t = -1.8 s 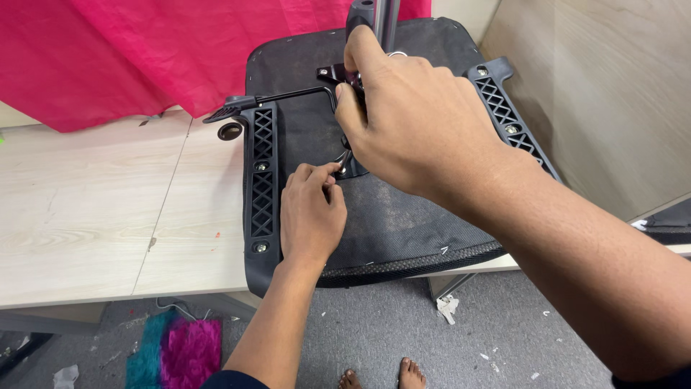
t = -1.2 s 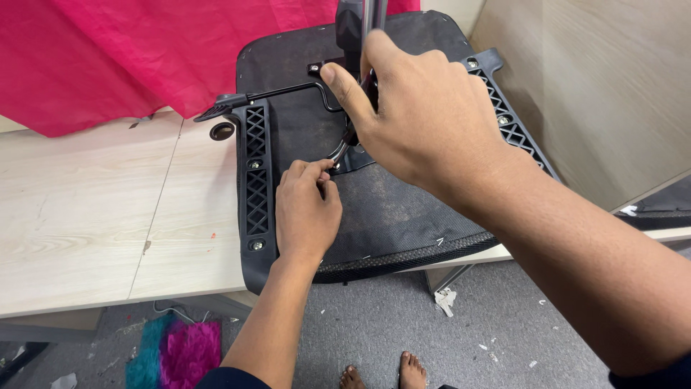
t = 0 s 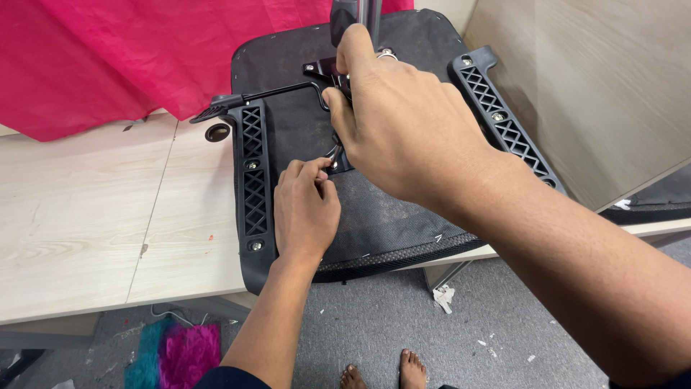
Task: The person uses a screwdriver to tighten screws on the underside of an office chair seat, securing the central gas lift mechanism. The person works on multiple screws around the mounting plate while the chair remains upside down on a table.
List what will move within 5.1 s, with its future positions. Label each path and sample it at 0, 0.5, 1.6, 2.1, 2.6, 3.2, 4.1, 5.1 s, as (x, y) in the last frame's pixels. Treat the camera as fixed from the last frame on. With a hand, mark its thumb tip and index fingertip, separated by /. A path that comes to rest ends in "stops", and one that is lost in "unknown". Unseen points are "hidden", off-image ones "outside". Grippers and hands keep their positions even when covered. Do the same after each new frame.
black-handled screwdriver: (345, 97) (348, 93) (407, 124) (395, 134) (392, 129) stops
left hand: (324, 180)/(326, 163) (325, 181)/(327, 165) (326, 184)/(328, 165) (332, 173)/(334, 162) (334, 167)/(330, 165) stops
right hand: (325, 88)/(349, 67) (333, 73)/(358, 66) (457, 80)/(443, 105) (442, 99)/(427, 127) (438, 95)/(432, 125) (436, 94)/(428, 127) stops

